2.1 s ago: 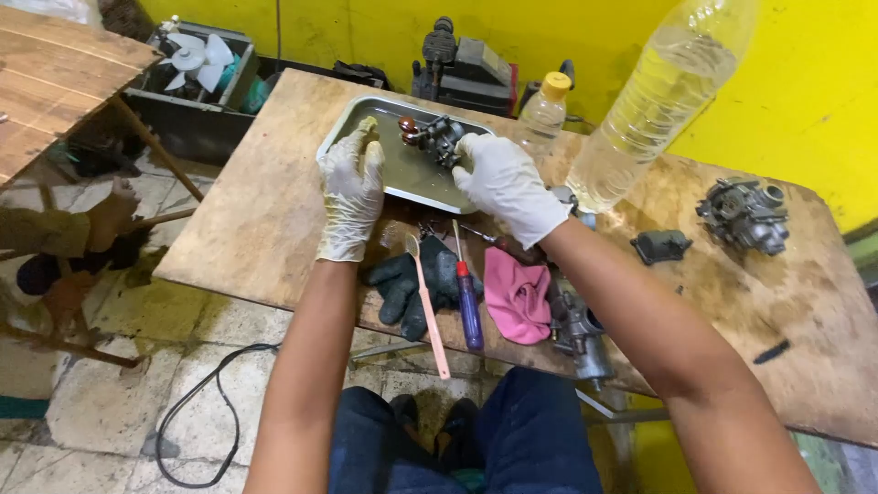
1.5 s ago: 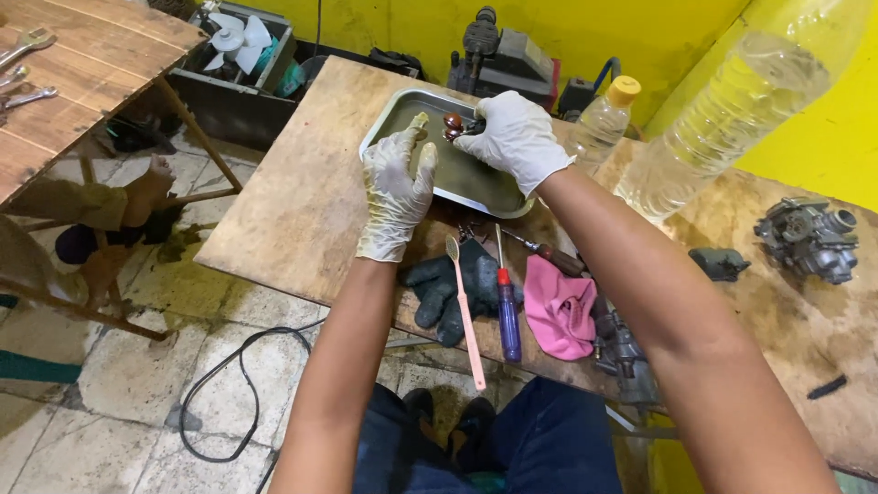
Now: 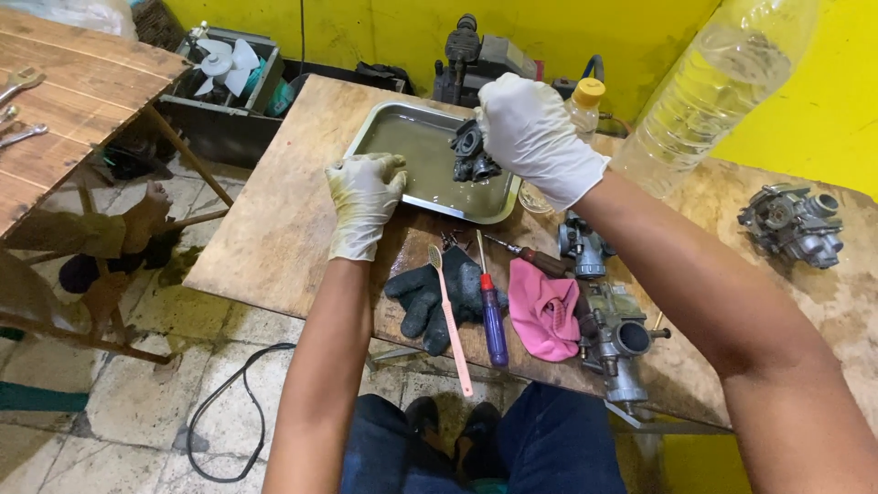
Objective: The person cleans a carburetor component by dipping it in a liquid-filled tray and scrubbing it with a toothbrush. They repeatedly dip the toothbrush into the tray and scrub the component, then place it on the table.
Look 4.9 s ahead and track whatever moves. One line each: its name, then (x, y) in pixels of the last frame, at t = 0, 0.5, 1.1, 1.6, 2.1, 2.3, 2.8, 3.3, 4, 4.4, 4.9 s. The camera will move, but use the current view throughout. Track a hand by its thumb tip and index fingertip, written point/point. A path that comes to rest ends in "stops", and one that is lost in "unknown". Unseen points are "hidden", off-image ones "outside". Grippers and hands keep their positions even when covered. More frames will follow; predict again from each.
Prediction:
small dark carburetor with copper-red cap: (473, 151) (467, 156) (465, 168) (449, 171) (441, 179) (442, 173) (442, 176) (450, 180) (454, 149) (465, 131) (470, 130)
left hand: (405, 174)/(404, 163) (411, 188)/(414, 178) (405, 172)/(408, 170) (402, 135)/(404, 132) (433, 178)/(435, 171) (436, 196)/(441, 186) (437, 209)/(445, 198) (398, 161)/(409, 147) (450, 199)/(421, 143) (469, 211)/(445, 135) (488, 197)/(475, 173)
right hand: (498, 111)/(500, 113) (491, 121)/(494, 125) (488, 146)/(489, 144) (451, 140)/(458, 140) (437, 139)/(443, 141) (436, 141)/(443, 144) (437, 147)/(444, 146) (444, 141)/(444, 138) (466, 123)/(475, 121) (484, 98)/(485, 97) (497, 99)/(496, 102)

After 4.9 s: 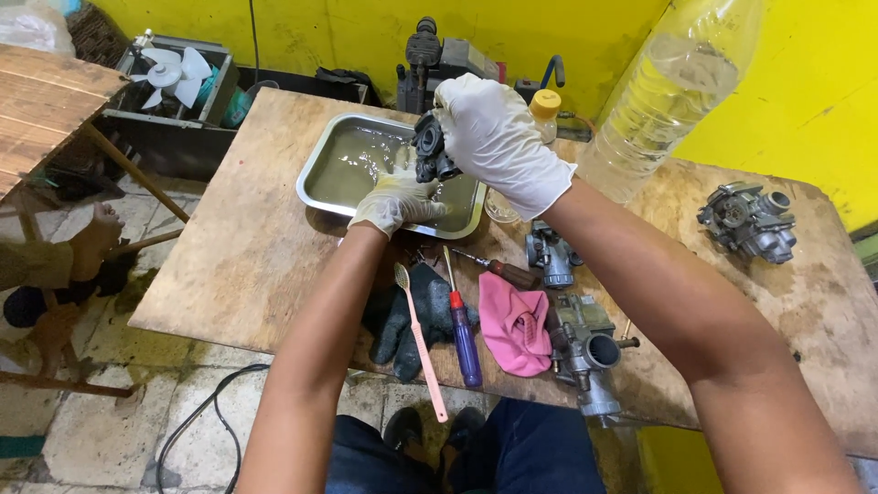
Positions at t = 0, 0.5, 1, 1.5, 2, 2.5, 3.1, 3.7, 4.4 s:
small dark carburetor with copper-red cap: (432, 145) (440, 150) (442, 157) (439, 165) (424, 241) (424, 273) (428, 265) (408, 282) (424, 271)
pink toothbrush: (420, 342) (420, 342) (420, 342) (420, 342) (420, 342) (420, 342) (420, 342) (420, 342) (417, 320)
left hand: (456, 210)/(442, 185) (463, 209)/(456, 211) (434, 205)/(428, 200) (404, 174)/(409, 158) (392, 171)/(402, 162) (409, 232)/(421, 223) (383, 252)/(399, 244) (417, 304)/(412, 238) (423, 286)/(412, 235)
right hand: (458, 112)/(456, 115) (462, 116)/(465, 122) (450, 127)/(460, 128) (456, 134)/(456, 139) (444, 205)/(440, 210) (443, 243)/(440, 244) (435, 236)/(440, 240) (397, 262)/(406, 259) (422, 339)/(433, 347)

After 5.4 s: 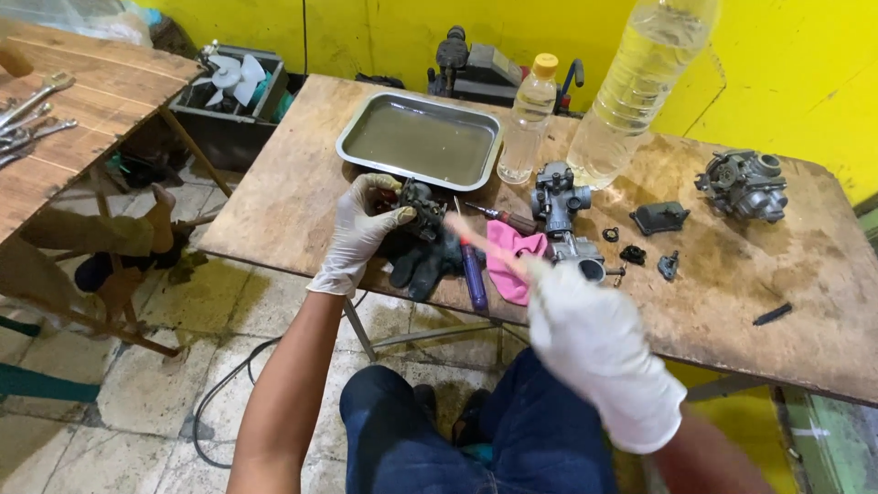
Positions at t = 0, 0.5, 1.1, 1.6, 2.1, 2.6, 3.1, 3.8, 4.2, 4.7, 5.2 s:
small dark carburetor with copper-red cap: (416, 209) (415, 207) (416, 207) (416, 218) (410, 219) (420, 216) (420, 215) (419, 212) (434, 214) (429, 210) (425, 214)
pink toothbrush: (494, 250) (473, 166) (480, 166) (481, 167) (482, 161) (473, 177) (433, 229) (453, 222) (439, 232) (442, 223) (444, 231)
left hand: (420, 207)/(395, 179) (420, 217)/(393, 184) (425, 220)/(398, 183) (419, 239)/(408, 174) (422, 244)/(407, 170) (428, 237)/(404, 170) (427, 238)/(406, 174) (432, 226)/(397, 172) (446, 223)/(410, 175) stops
right hand: (516, 292)/(523, 262) (473, 184)/(480, 174) (480, 190)/(492, 186) (482, 189)/(498, 187) (496, 192)/(504, 184) (521, 217)/(487, 173) (479, 269)/(448, 227) (493, 282)/(470, 244) (468, 288)/(451, 247) (470, 271)/(447, 228) (478, 288)/(456, 256)

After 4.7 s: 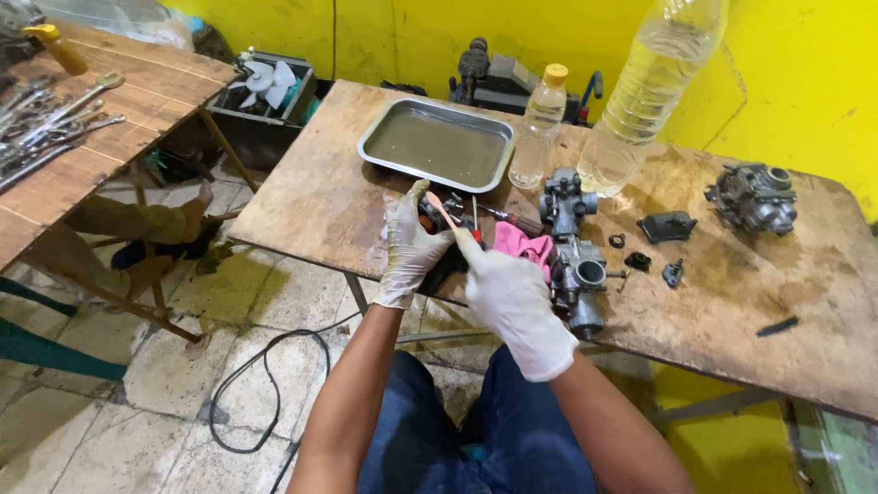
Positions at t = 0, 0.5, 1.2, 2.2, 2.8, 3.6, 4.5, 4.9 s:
pink toothbrush: (451, 224) (453, 232) (445, 221) (480, 254) (449, 231) (472, 176) (457, 237) (460, 231)
left hand: (458, 227)/(426, 177) (458, 229)/(429, 180) (464, 231)/(441, 190) (443, 231)/(425, 182) (451, 236)/(429, 186) (447, 239)/(434, 181) (446, 240)/(435, 181) (449, 241)/(441, 186)
right hand: (475, 271)/(456, 229) (482, 287)/(463, 256) (472, 267)/(449, 226) (501, 308)/(494, 270) (472, 283)/(458, 252) (485, 230)/(467, 198) (470, 289)/(460, 266) (476, 284)/(463, 241)

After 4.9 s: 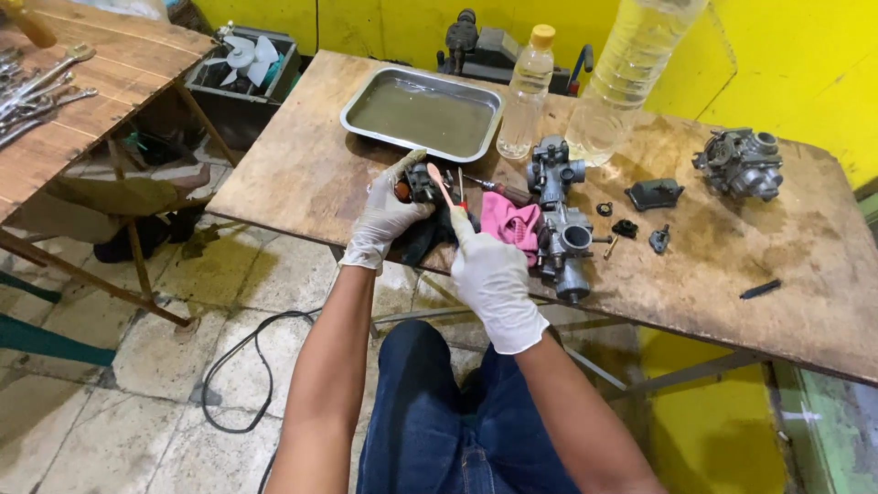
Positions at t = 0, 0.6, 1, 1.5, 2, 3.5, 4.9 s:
pink toothbrush: (447, 196) (447, 206) (444, 207) (440, 197) (446, 197) (467, 205) (433, 201)
right hand: (465, 250)/(451, 207) (469, 240)/(453, 216) (469, 242)/(449, 218) (461, 232)/(439, 204) (471, 233)/(452, 203) (486, 254)/(473, 219) (452, 249)/(441, 215)

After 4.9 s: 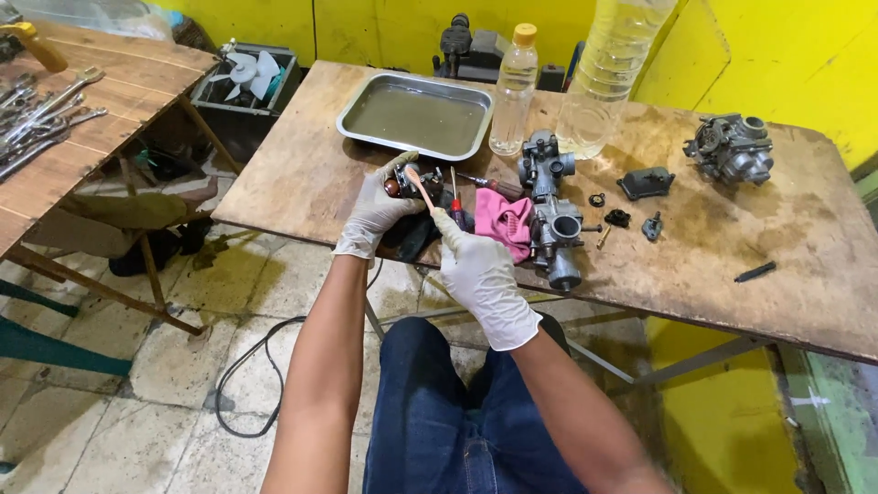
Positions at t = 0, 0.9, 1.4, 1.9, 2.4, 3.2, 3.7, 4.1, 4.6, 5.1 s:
pink toothbrush: (427, 199) (454, 140) (453, 135) (465, 126) (439, 189) (436, 206) (435, 197) (430, 202) (441, 194) (434, 207)
left hand: (428, 206)/(416, 155) (412, 179)/(398, 149) (420, 188)/(406, 155) (420, 188)/(407, 158) (420, 179)/(412, 165) (416, 174)/(407, 174) stops
right hand: (447, 245)/(435, 212) (465, 190)/(450, 161) (456, 140)/(455, 133) (469, 149)/(459, 137) (449, 233)/(442, 206) (443, 251)/(437, 222) (434, 236)/(435, 211) (428, 251)/(430, 223) (439, 235)/(442, 218) (438, 254)/(439, 257)

